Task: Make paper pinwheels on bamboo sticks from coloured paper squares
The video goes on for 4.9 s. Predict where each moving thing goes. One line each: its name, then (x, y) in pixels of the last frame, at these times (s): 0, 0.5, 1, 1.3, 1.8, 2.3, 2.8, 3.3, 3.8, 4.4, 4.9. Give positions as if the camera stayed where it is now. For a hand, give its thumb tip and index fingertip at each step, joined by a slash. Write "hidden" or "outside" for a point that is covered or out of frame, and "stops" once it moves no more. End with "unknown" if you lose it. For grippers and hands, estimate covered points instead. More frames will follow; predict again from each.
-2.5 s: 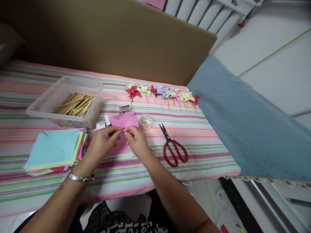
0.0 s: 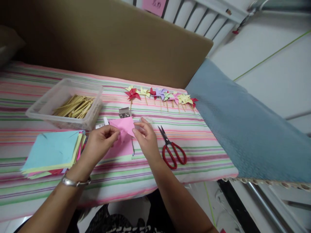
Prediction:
pink paper pinwheel: (123, 128) (126, 129) (125, 129) (124, 130) (124, 131) (123, 132) (124, 132) (122, 133) (124, 136) (121, 131) (113, 129)
left hand: (122, 132)/(120, 136) (124, 136)/(125, 136) (121, 133)/(122, 133) (123, 135)/(124, 134) (119, 127)/(117, 132) (124, 133)/(122, 134) (126, 136)/(124, 134) (123, 136)/(121, 129) (125, 138)/(124, 132) (120, 133)/(118, 132) (112, 130)/(111, 129)
right hand: (132, 130)/(132, 125) (130, 129)/(125, 131) (126, 135)/(124, 133) (125, 135)/(125, 136) (126, 135)/(125, 136) (126, 135)/(125, 137) (128, 135)/(126, 137) (127, 133)/(130, 126) (124, 138)/(125, 134) (128, 133)/(130, 125) (118, 142)/(117, 143)

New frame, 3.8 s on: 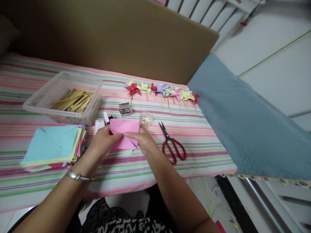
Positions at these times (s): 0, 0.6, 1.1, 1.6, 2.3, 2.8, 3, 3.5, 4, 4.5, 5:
pink paper pinwheel: (124, 131) (121, 126) (113, 124) (120, 128) (121, 128) (121, 128) (121, 129) (126, 136) (127, 137) (129, 129) (118, 126)
left hand: (125, 133)/(124, 127) (120, 128)/(118, 127) (112, 125)/(111, 124) (123, 131)/(121, 131) (125, 133)/(120, 134) (126, 133)/(121, 135) (126, 133)/(123, 134) (126, 144)/(125, 141) (126, 144)/(123, 144) (129, 130)/(125, 132) (118, 125)/(114, 126)
right hand: (124, 133)/(125, 130) (128, 128)/(130, 121) (118, 137)/(117, 138) (123, 133)/(123, 134) (124, 131)/(125, 133) (125, 131)/(125, 133) (125, 132)/(125, 133) (126, 140)/(127, 119) (127, 142)/(124, 123) (130, 128)/(133, 119) (132, 126)/(134, 115)

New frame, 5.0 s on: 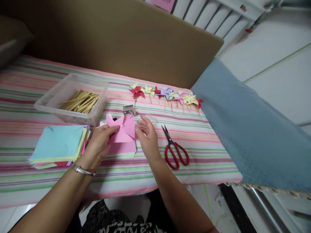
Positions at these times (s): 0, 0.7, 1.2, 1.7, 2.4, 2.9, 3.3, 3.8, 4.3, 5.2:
pink paper pinwheel: (122, 128) (124, 129) (125, 131) (126, 132) (132, 138) (130, 131) (120, 126) (116, 126) (125, 130) (123, 129)
left hand: (122, 127)/(118, 128) (126, 131)/(122, 132) (130, 132)/(125, 134) (131, 134)/(127, 134) (133, 141)/(131, 132) (134, 132)/(131, 131) (122, 126)/(116, 127) (118, 125)/(113, 126) (129, 132)/(125, 131) (124, 129)/(120, 128)
right hand: (136, 128)/(138, 117) (128, 134)/(128, 134) (129, 133)/(130, 135) (130, 135)/(131, 128) (133, 141)/(129, 128) (132, 131)/(137, 126) (132, 132)/(131, 124) (127, 137)/(123, 138) (129, 133)/(128, 135) (134, 130)/(133, 129)

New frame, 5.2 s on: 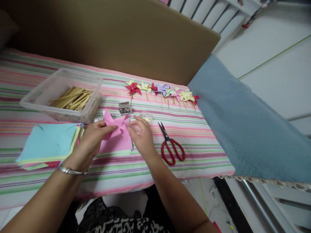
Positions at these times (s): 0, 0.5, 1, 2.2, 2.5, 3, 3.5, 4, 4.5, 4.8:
pink paper pinwheel: (118, 126) (97, 116) (107, 121) (107, 120) (107, 120) (107, 121) (115, 123) (120, 126) stops
left hand: (119, 126)/(115, 126) (101, 115)/(97, 115) (109, 121)/(105, 121) (108, 121)/(105, 120) (108, 121)/(104, 121) (109, 121)/(106, 122) (116, 124)/(112, 123) (125, 127)/(122, 126) (124, 127)/(122, 127) (125, 128)/(124, 126)
right hand: (129, 128)/(129, 127) (124, 134)/(123, 134) (125, 135)/(123, 137) (127, 136)/(124, 133) (126, 133)/(127, 137) (129, 138)/(124, 140) (125, 131)/(124, 131) stops

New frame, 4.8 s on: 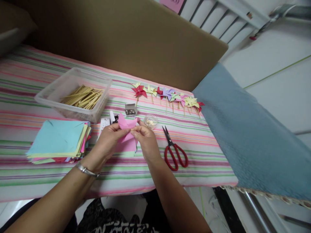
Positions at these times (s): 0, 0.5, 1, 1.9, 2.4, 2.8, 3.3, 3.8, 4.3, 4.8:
pink paper pinwheel: (128, 127) (129, 129) (130, 130) (128, 128) (109, 115) (131, 140) (133, 136) stops
bamboo stick: hidden hidden hidden hidden (139, 137) (145, 138) (134, 131) stops
left hand: (133, 129)/(131, 127) (134, 131)/(133, 128) (135, 132)/(133, 129) (130, 130)/(126, 130) (112, 117)/(109, 116) (133, 140)/(132, 141) (130, 133)/(132, 132) stops
right hand: (131, 131)/(131, 131) (132, 131)/(134, 131) (134, 131)/(135, 132) (134, 131)/(134, 128) (142, 138)/(140, 138) (140, 129)/(141, 128) (135, 136)/(135, 133) stops

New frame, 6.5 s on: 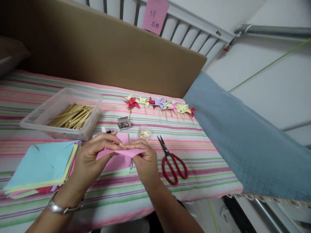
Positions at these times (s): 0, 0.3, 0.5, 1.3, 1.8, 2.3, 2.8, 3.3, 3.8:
pink paper pinwheel: (122, 153) (122, 153) (122, 154) (123, 154) (123, 154) (123, 154) (124, 152) (120, 146) (106, 137)
left hand: (119, 149)/(123, 149) (118, 150)/(122, 150) (118, 149)/(122, 150) (119, 148)/(123, 150) (119, 148)/(123, 149) (119, 149)/(122, 150) (121, 147)/(120, 146) (121, 145)/(117, 140) (106, 135)/(100, 135)
right hand: (129, 150)/(124, 147) (129, 150)/(124, 147) (129, 150)/(124, 147) (130, 150)/(124, 148) (130, 151)/(123, 149) (130, 151)/(123, 149) (129, 149)/(124, 149) (126, 149)/(123, 149) (125, 153)/(125, 154)

